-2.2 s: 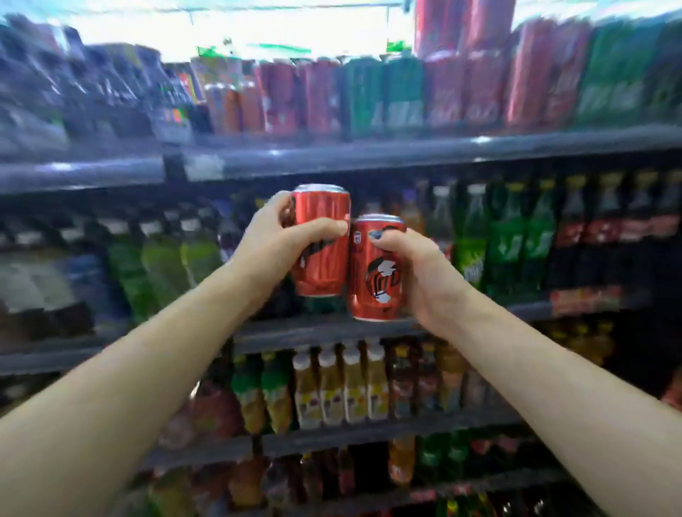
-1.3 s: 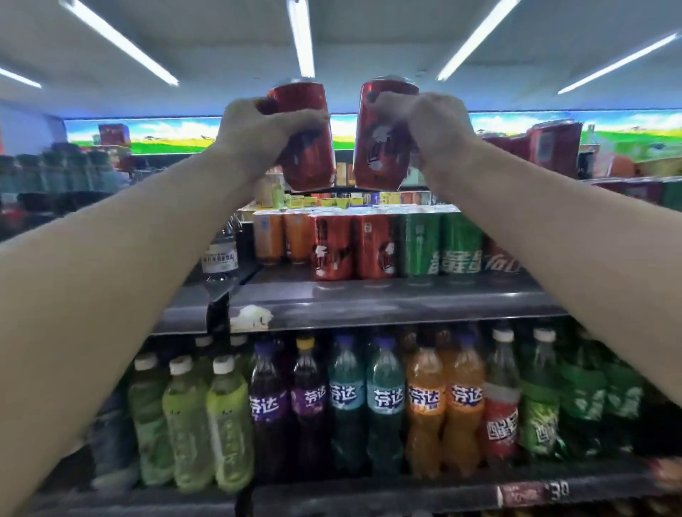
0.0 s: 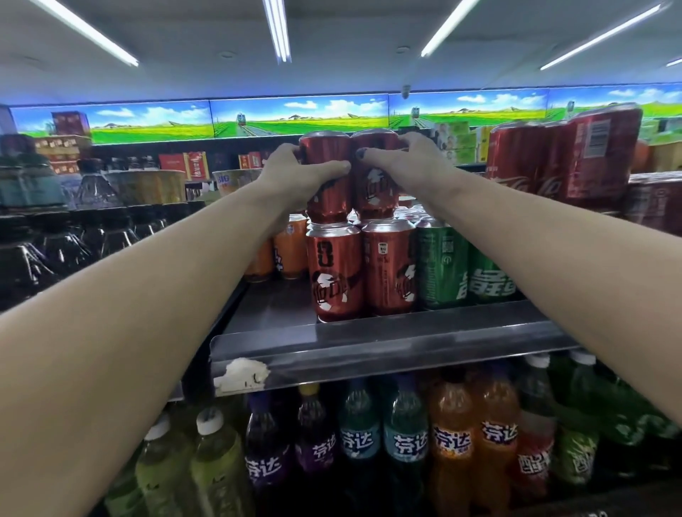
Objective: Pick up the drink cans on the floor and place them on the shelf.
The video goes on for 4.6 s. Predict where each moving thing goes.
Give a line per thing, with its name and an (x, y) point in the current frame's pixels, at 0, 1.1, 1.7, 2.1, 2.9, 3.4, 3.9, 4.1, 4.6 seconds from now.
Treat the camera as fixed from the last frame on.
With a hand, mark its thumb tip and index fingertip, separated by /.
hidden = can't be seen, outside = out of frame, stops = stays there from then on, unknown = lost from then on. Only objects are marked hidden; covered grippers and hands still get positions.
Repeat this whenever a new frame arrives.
left hand: (356, 165)/(325, 160) (302, 311)/(274, 302) outside outside outside outside outside outside outside
right hand: (359, 148)/(386, 145) (341, 308)/(356, 302) outside outside outside outside outside outside outside

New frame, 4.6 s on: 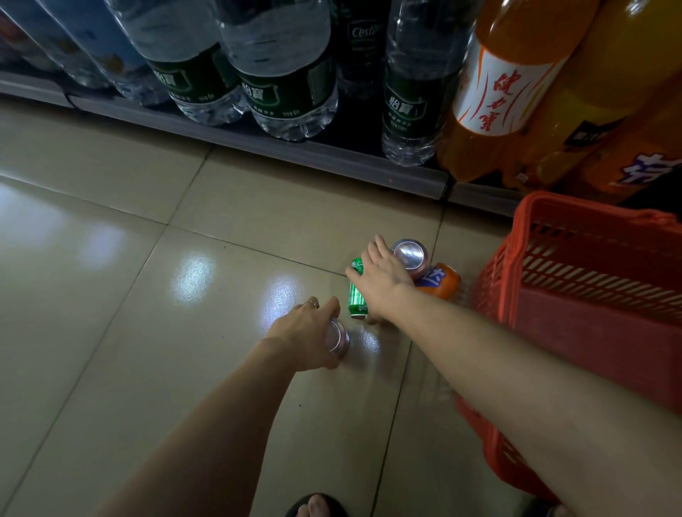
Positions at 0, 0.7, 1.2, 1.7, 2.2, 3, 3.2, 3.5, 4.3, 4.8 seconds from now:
red cola can: (336, 339) (376, 144) hidden hidden hidden hidden hidden hidden hidden hidden
green Sprite can: (360, 288) (377, 123) hidden hidden hidden hidden hidden hidden hidden hidden
left hand: (335, 362)/(333, 316) (365, 238)/(336, 144) unknown
right hand: (367, 315)/(350, 263) (370, 108)/(382, 68) unknown

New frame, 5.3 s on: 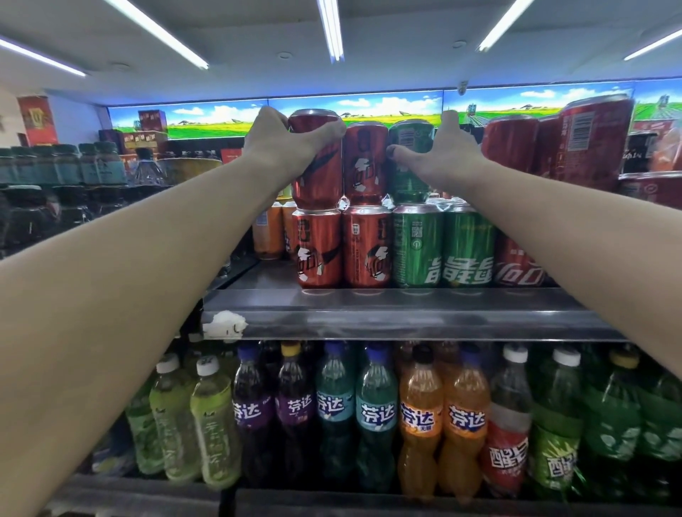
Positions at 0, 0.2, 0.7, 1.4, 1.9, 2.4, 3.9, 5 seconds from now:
left hand: (343, 116)/(298, 120) (343, 118)/(301, 125) (339, 146)/(303, 147) (339, 203)/(311, 190) (332, 202)/(297, 184) (325, 221)/(291, 208) outside outside
right hand: (390, 147)/(445, 115) (388, 145)/(442, 114) (336, 153)/(341, 150) (303, 150)/(330, 154) (307, 151)/(341, 146) (372, 168)/(386, 171) outside outside

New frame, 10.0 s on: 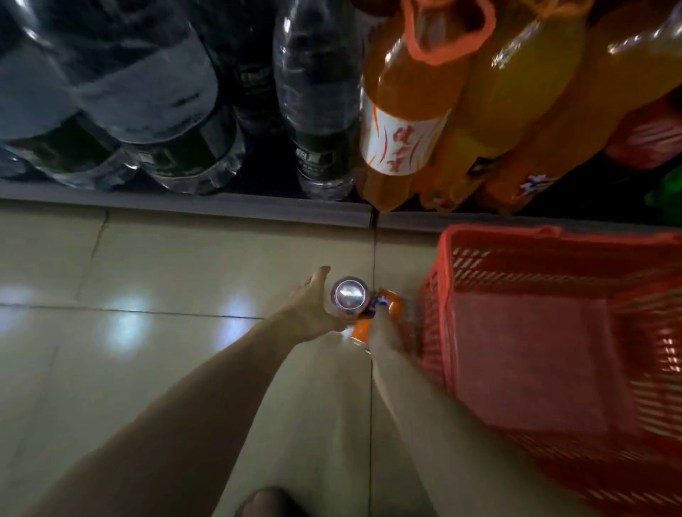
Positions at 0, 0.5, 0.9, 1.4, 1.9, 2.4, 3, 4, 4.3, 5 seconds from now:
orange Fanta can: (350, 297) (346, 291) (259, 194) hidden hidden hidden hidden hidden hidden hidden
orange Fanta can: (376, 318) (374, 318) (356, 227) hidden hidden hidden hidden hidden hidden hidden
left hand: (345, 328)/(327, 267) (363, 314)/(348, 283) (288, 209)/(271, 180) unknown
right hand: (371, 303)/(376, 297) (366, 301)/(375, 308) (375, 199)/(342, 237) unknown

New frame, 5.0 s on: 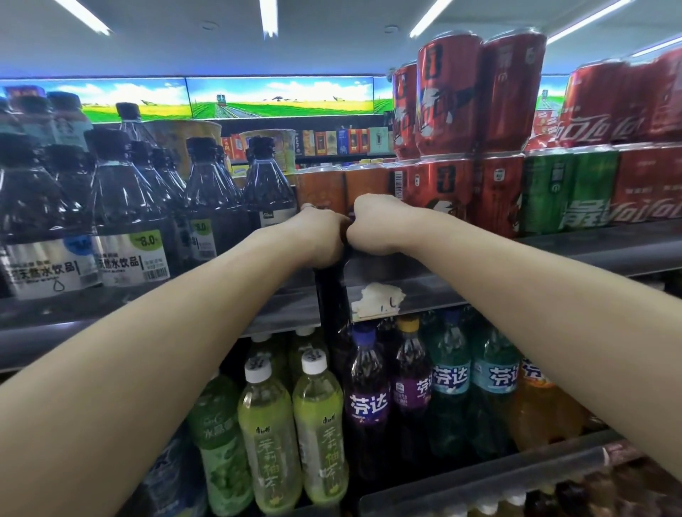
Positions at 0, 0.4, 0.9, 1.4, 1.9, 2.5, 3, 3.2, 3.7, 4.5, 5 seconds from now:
orange Fanta can: (321, 199) (319, 201) (320, 201) (345, 194) hidden hidden hidden hidden hidden hidden hidden
orange Fanta can: (368, 195) (362, 197) (365, 199) (403, 185) hidden hidden hidden hidden hidden hidden hidden
left hand: (345, 237)/(346, 225) (335, 237)/(329, 230) (335, 236)/(325, 233) (408, 230)/(418, 232) outside outside outside outside outside outside outside
right hand: (353, 230)/(357, 235) (355, 226)/(355, 232) (361, 225)/(366, 233) (449, 208)/(422, 196) outside outside outside outside outside outside outside

